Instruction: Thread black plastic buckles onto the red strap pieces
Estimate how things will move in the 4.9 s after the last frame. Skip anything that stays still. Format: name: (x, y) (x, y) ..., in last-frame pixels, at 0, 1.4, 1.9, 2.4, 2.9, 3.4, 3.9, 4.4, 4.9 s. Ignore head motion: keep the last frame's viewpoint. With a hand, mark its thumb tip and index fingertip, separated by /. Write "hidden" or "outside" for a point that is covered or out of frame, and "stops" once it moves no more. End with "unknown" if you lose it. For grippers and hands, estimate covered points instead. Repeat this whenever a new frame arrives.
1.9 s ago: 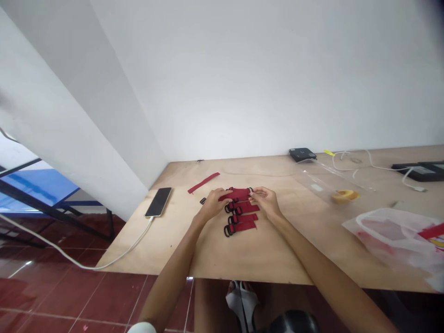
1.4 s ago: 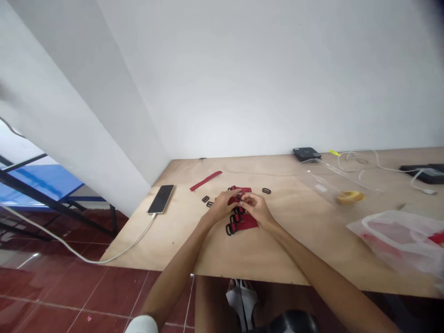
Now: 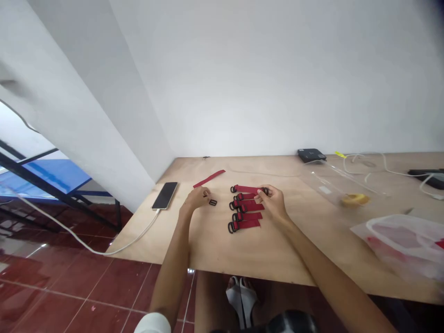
red strap piece: (248, 190) (245, 191) (242, 191) (243, 191) (244, 193) (244, 199) (234, 199) (234, 193) (238, 202)
black plastic slider buckle: (213, 203) (227, 189) (230, 189) (233, 190) (237, 193) (239, 195) (246, 197) (243, 197) (241, 198)
left hand: (209, 198)/(211, 196) (227, 189)/(228, 187) (230, 190)/(232, 186) (234, 194)/(235, 188) (236, 197)/(238, 191) (240, 199)/(239, 196) (231, 200)/(235, 197) (233, 194)/(235, 196) (239, 203)/(233, 207)
right hand: (257, 189)/(259, 189) (253, 191)/(255, 190) (252, 192)/(252, 191) (251, 193)/(251, 191) (249, 194)/(250, 192) (241, 205)/(240, 196) (248, 198)/(245, 195) (245, 198)/(243, 195) (243, 206)/(241, 198)

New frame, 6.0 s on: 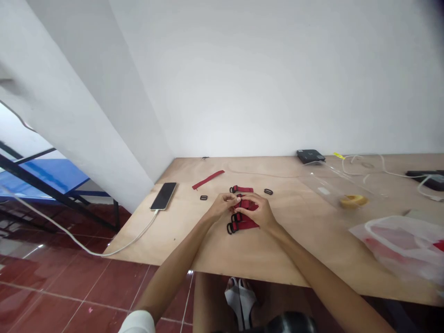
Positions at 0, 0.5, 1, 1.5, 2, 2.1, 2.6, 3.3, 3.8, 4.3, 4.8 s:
red strap piece: (244, 203) (244, 201) (240, 198) (247, 193) (243, 184) stops
red strap piece: (209, 179) (209, 179) (209, 179) (209, 179) (209, 179) (209, 179) (212, 177) (241, 193) (239, 196) (238, 196) (242, 195)
black plastic loop buckle: hidden hidden hidden (236, 191) (230, 183) (231, 184) (231, 188) stops
black plastic slider buckle: (239, 198) (240, 200) (239, 198) (239, 191) (234, 182) (236, 184) stops
black plastic loop buckle: (268, 191) (268, 191) (268, 191) (268, 191) (268, 191) (268, 191) (266, 192) (255, 191) (253, 192) (243, 198) (256, 192)
left hand: (241, 198)/(237, 205) (238, 201)/(240, 201) (244, 205)/(244, 195) (240, 195)/(237, 189) (236, 185)/(237, 183) (235, 188)/(238, 184) (208, 180)/(207, 177) (232, 192)/(234, 193) (234, 195)/(236, 197) (241, 200)/(242, 195) (237, 198)/(237, 192)
right hand: (237, 208)/(239, 200) (240, 204)/(241, 194) (245, 199)/(246, 198) (256, 189)/(255, 188) (270, 192)/(266, 190) (268, 193)/(265, 192) (267, 194)/(264, 194) (255, 193)/(255, 194) (252, 194)/(255, 197) (240, 204)/(245, 205) (249, 194)/(252, 192)

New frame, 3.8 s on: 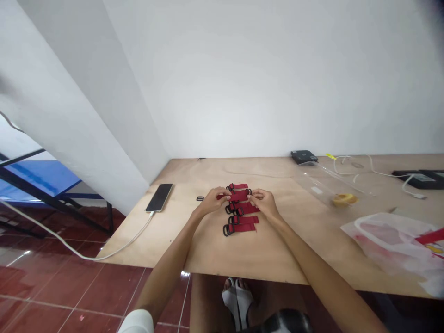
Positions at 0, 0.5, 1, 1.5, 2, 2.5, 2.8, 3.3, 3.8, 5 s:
black plastic loop buckle: (249, 192) (239, 198) (251, 193) (252, 193) (251, 198) (255, 196) (255, 196) (256, 196) (256, 194) (250, 203)
black plastic slider buckle: (200, 198) (200, 198) (200, 198) (200, 198) (200, 198) (203, 199) (206, 195) (211, 196) (223, 189) (235, 198)
left hand: (230, 196)/(232, 197) (237, 201)/(238, 195) (233, 199)/(234, 193) (229, 195)/(228, 198) (227, 197)/(229, 199) (200, 200)/(203, 198) (206, 196)/(209, 195) (211, 200)/(212, 199) (223, 188)/(225, 186) (234, 201)/(234, 198)
right hand: (248, 195)/(251, 197) (236, 205)/(241, 205) (245, 194)/(247, 192) (245, 194)/(247, 192) (242, 198)/(244, 197) (246, 193)/(247, 193) (246, 193)/(246, 194) (245, 193)/(246, 194) (247, 192)/(248, 191) (237, 202)/(237, 196)

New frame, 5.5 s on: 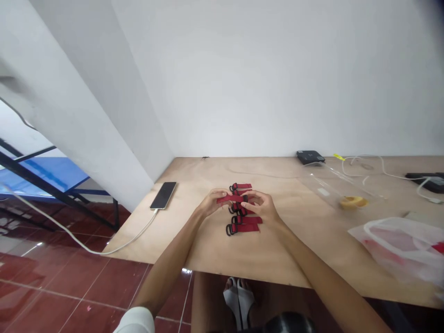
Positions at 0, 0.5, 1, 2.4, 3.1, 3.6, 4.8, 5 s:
red strap piece: (243, 186) (243, 186) (243, 186) (243, 186) (243, 186) (246, 186) (207, 204) (207, 204)
red strap piece: (231, 199) (239, 197) (240, 203) (244, 195) (242, 181) (243, 181) (207, 197) (207, 198)
black plastic loop buckle: hidden hidden hidden (232, 196) (230, 180) hidden hidden hidden
black plastic slider buckle: (244, 198) (242, 196) (238, 200) (236, 196) (234, 180) hidden hidden hidden
pair of red buckled straps: (241, 198) (241, 198) (241, 198) (241, 198) (241, 198) (244, 194) (205, 216) (205, 217)
left hand: (227, 194)/(231, 195) (233, 197)/(234, 200) (237, 205)/(234, 209) (239, 204)/(239, 195) (236, 180)/(236, 180) (245, 196)/(246, 185) (210, 212)/(211, 198) (211, 214)/(211, 200)
right hand: (243, 203)/(243, 195) (245, 201)/(244, 193) (241, 209)/(239, 200) (250, 196)/(253, 193) (261, 189)/(260, 188) (235, 209)/(239, 196) (238, 230)/(239, 212) (226, 234)/(235, 213)

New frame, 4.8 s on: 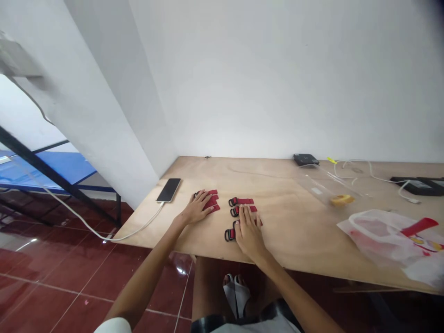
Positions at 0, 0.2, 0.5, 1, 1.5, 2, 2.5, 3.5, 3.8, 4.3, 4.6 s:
red strap piece: (211, 198) (211, 198) (212, 200) (213, 203) (221, 202) (236, 194) stops
red strap piece: (210, 192) (210, 194) (211, 195) (212, 197) (221, 196) (236, 189) (236, 188) (245, 188) (240, 190) stops
black plastic slider buckle: hidden hidden hidden hidden hidden hidden (227, 187) (239, 187) (243, 190) hidden hidden
bunch of red buckled straps: (241, 216) (242, 216) (244, 217) (243, 209) (254, 202) (259, 197) (265, 196) (260, 194) stops
pair of red buckled straps: (210, 206) (210, 207) (211, 209) (212, 212) (220, 213) (235, 203) stops
right hand: (239, 223)/(240, 207) (227, 226)/(236, 208) (232, 228)/(234, 208) (227, 218)/(234, 198) (245, 206)/(247, 192) (248, 199)/(250, 187) (242, 190)/(241, 187) (247, 189)/(246, 189) (244, 190)/(244, 189) (249, 189)/(248, 186) (243, 192)/(244, 190)

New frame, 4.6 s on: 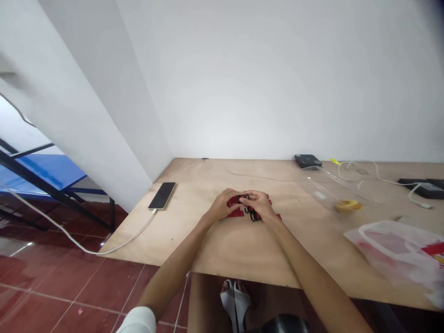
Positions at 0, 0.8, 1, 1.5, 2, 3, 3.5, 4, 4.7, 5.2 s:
red strap piece: (233, 200) (233, 200) (233, 200) (233, 200) (233, 200) (239, 197) (237, 199) (237, 201) (246, 197) (238, 196)
red strap piece: (236, 199) (245, 193) (240, 195) (223, 186) (221, 188) (218, 184) stops
black plastic loop buckle: (219, 200) (219, 200) (219, 200) (219, 200) (219, 200) hidden hidden hidden (264, 189) (253, 191)
black plastic slider buckle: hidden hidden hidden (223, 199) (223, 199) (238, 195) (241, 198) (239, 199) (236, 201) (235, 222)
black plastic loop buckle: hidden (263, 187) (256, 190) (260, 188) (248, 224) stops
left hand: (243, 204)/(244, 195) (243, 209)/(237, 206) (237, 197)/(234, 199) (209, 186)/(208, 192) (207, 189)/(207, 187) (237, 200)/(239, 189) (240, 203)/(240, 195) (243, 205)/(240, 201) (240, 207)/(242, 199) (239, 200)/(236, 196)
right hand: (241, 199)/(242, 195) (256, 189)/(259, 187) (250, 191)/(253, 190) (259, 188)/(260, 188) (245, 206)/(248, 210) (246, 197)/(244, 195) (243, 198)/(243, 197) (243, 201)/(241, 196) (257, 190)/(259, 191) (249, 191)/(248, 194)

